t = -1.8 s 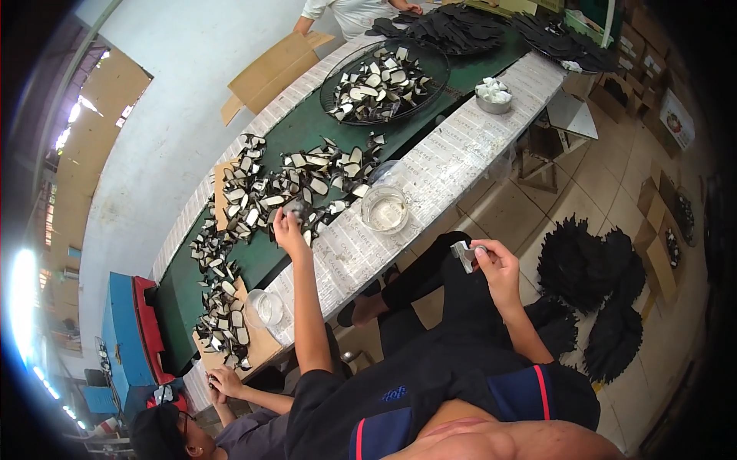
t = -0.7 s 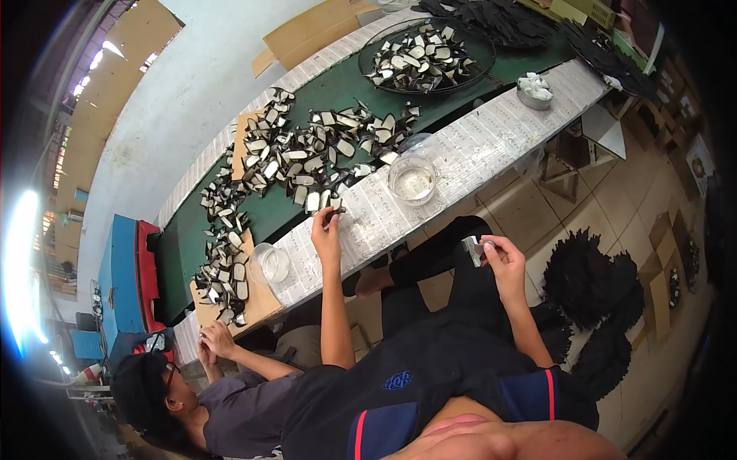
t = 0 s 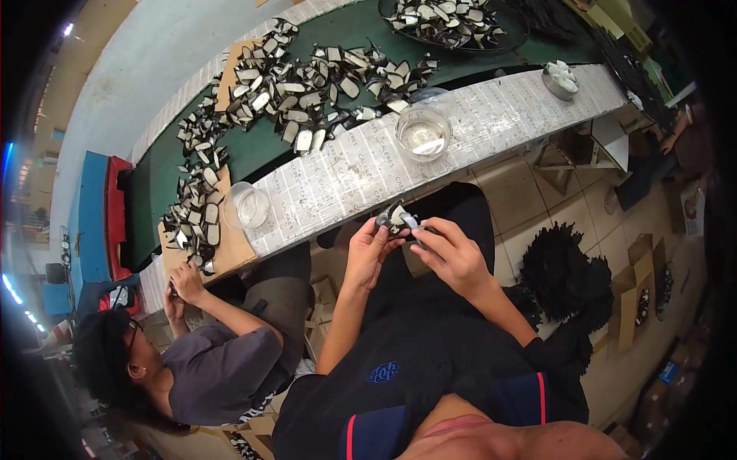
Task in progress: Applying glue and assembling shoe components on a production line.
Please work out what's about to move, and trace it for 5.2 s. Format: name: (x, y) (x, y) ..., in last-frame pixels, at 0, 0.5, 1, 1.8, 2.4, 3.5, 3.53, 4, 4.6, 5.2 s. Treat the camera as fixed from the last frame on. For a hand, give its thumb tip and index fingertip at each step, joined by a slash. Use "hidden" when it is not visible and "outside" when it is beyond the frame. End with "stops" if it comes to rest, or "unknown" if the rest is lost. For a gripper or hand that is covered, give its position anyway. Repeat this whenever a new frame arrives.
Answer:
small metal applicator tool with white pad: (413, 227) (415, 234) (421, 240) (421, 222) (425, 230) (443, 243) (442, 242) (455, 231) stops
black and white shoe heel piece: (393, 220) (399, 228) (399, 223) (406, 226) (403, 225) (336, 140) (345, 102) hidden hidden hidden
black and white shoe heel piece: hidden hidden hidden hidden hidden hidden hidden hidden (337, 93) (343, 172)
left hand: (385, 226)/(394, 216) (396, 232)/(403, 223) (392, 230)/(402, 222) (403, 232)/(408, 218) (391, 231)/(404, 225) (341, 135)/(349, 136) (336, 106)/(344, 106) (343, 68)/(341, 65) (345, 106)/(347, 98) (336, 177)/(331, 168)
right hand: (419, 247)/(421, 230) (419, 256)/(419, 239) (433, 251)/(431, 232) (430, 238)/(428, 221) (433, 245)/(434, 226) (456, 238)/(451, 234) (455, 238)/(450, 234) (467, 228)/(461, 225) stops

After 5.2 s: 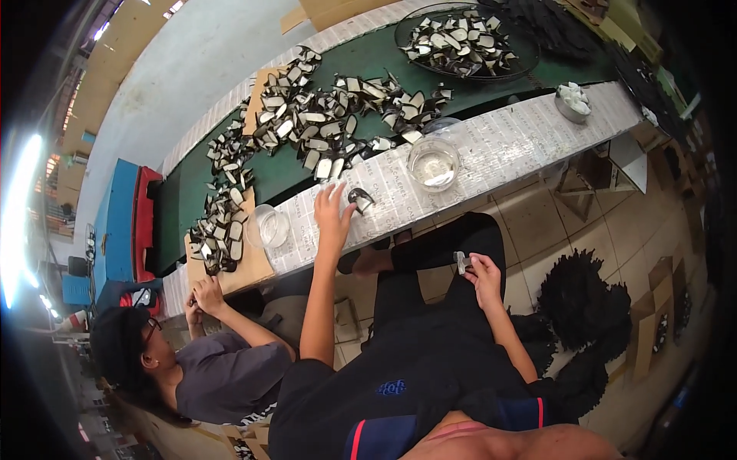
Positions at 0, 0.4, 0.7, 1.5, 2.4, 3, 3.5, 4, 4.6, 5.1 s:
small metal applicator tool with white pad: (462, 262) (463, 264) (455, 255) (420, 247) (425, 269) (429, 252) (438, 259) (429, 261) (436, 257) (420, 257)
black and white shoe heel piece: (360, 200) (358, 203) (361, 205) (406, 238) (411, 250) (416, 254) (416, 256) (415, 255) (417, 254) (405, 255)
left hand: (354, 204)/(349, 195) (353, 208)/(345, 201) (358, 210)/(352, 202) (399, 250)/(397, 232) (404, 263)/(403, 247) (412, 269)/(407, 250) (401, 265)/(408, 253) (402, 264)/(406, 254) (402, 264)/(407, 254) (396, 266)/(396, 255)
right hand: (476, 258)/(471, 255) (477, 261)/(473, 257) (469, 252)/(466, 247) (426, 271)/(425, 256) (439, 278)/(440, 261) (435, 271)/(433, 256) (447, 274)/(449, 257) (434, 278)/(435, 263) (443, 273)/(445, 257) (436, 255)/(430, 243)

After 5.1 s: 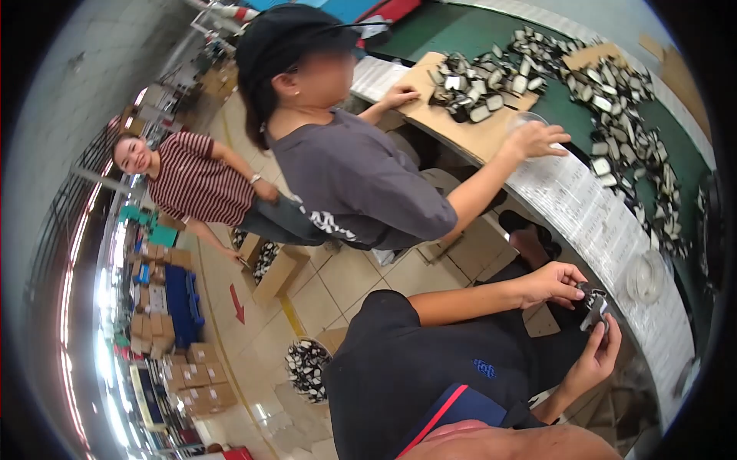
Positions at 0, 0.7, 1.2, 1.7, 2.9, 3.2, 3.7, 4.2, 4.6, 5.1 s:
small metal applicator tool with white pad: (595, 314) (595, 345) (585, 393) (583, 390) (584, 303) (579, 308) (577, 316) (586, 320) (593, 322) (587, 329)
black and white shoe heel piece: (588, 297) (563, 212) hidden hidden hidden hidden hidden hidden hidden hidden
black and white shoe heel piece: hidden hidden hidden (652, 197) (571, 287) (571, 294) (574, 300) stops
left hand: (581, 295)/(585, 287) (558, 207)/(558, 202) (689, 189)/(688, 176) (658, 194)/(655, 190) (567, 278)/(571, 286) (567, 293)/(571, 293) (570, 299)/(573, 299) (569, 305)/(574, 303) (569, 308)/(575, 304) (572, 297)/(571, 305)
right hand: (602, 328)/(609, 317) (596, 356)/(602, 351) (583, 403)/(588, 399) (580, 401)/(586, 397) (570, 318)/(585, 313) (562, 323)/(579, 317) (565, 330)/(581, 323) (575, 336)/(591, 328) (580, 335)/(595, 329) (581, 340)/(595, 334)

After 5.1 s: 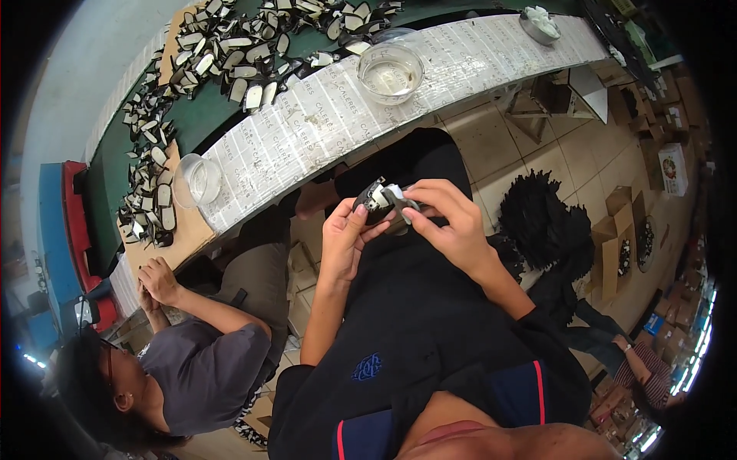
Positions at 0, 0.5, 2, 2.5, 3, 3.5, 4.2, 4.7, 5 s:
small metal applicator tool with white pad: (400, 202) (407, 188) (394, 202) (403, 194) (428, 170) (463, 186) (424, 179) (432, 186) (439, 185)
left hand: (360, 204)/(372, 203) (357, 202)/(369, 204) (367, 207)/(372, 198) (376, 206)/(379, 197) (360, 200)/(363, 192) unknown
right hand: (411, 213)/(410, 192) (416, 205)/(417, 188) (404, 223)/(403, 203) (416, 207)/(415, 190) (436, 188)/(441, 173) (465, 196)/(469, 184) (428, 190)/(425, 178) (431, 196)/(429, 184) (445, 193)/(445, 181)

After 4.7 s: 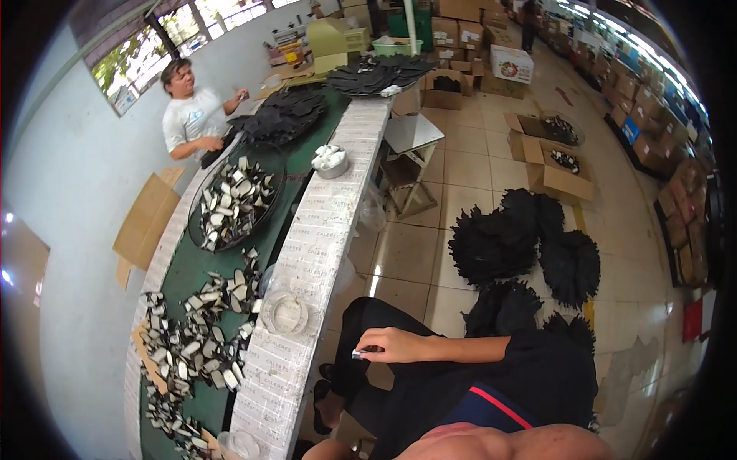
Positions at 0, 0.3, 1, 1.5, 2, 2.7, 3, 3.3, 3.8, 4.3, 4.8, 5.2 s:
small metal applicator tool with white pad: (362, 352) (368, 345) (378, 341) (378, 340) (361, 347) (318, 378) (325, 383) (326, 384) (326, 374) (323, 369) (329, 371) (325, 377)
black and white shoe heel piece: (229, 378) (229, 378) (218, 373) (219, 374) (275, 388) (317, 379) (329, 378) stops
right hand: (366, 358)/(360, 352) (375, 346)/(370, 339) (382, 336)/(378, 331) (383, 335)/(378, 330) (366, 340)/(361, 336) (338, 379)/(324, 375) (343, 388)/(329, 383) (344, 386)/(331, 380) (342, 370)/(328, 363) (342, 373)/(329, 366) (344, 372)/(331, 363) (342, 382)/(329, 375)

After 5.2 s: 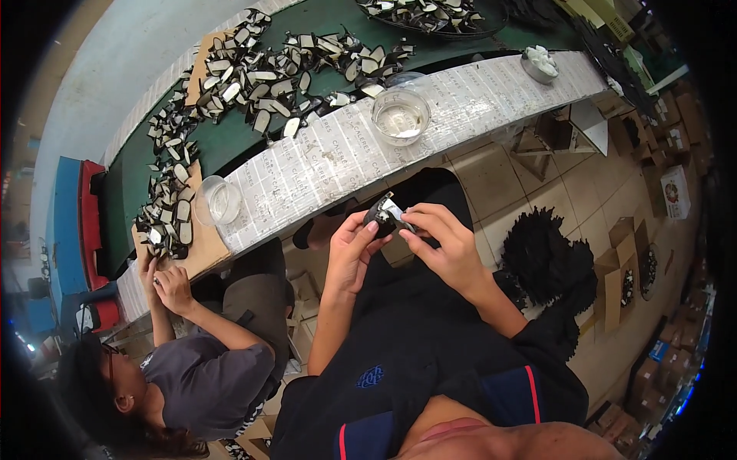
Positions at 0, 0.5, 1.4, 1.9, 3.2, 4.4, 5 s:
small metal applicator tool with white pad: (398, 215) (427, 201) (422, 222) (475, 219) (467, 214) (410, 206) (390, 228)
black and white shoe heel piece: (383, 213) (382, 213) (381, 213) outside hidden hidden hidden
black and white shoe heel piece: hidden hidden hidden hidden (318, 140) (361, 213) (377, 218)
right hand: (408, 235)/(407, 218) (434, 215)/(439, 197) (438, 225)/(436, 209) (486, 222)/(485, 212) (479, 214)/(477, 207) (418, 225)/(423, 207) (399, 249)/(398, 234)

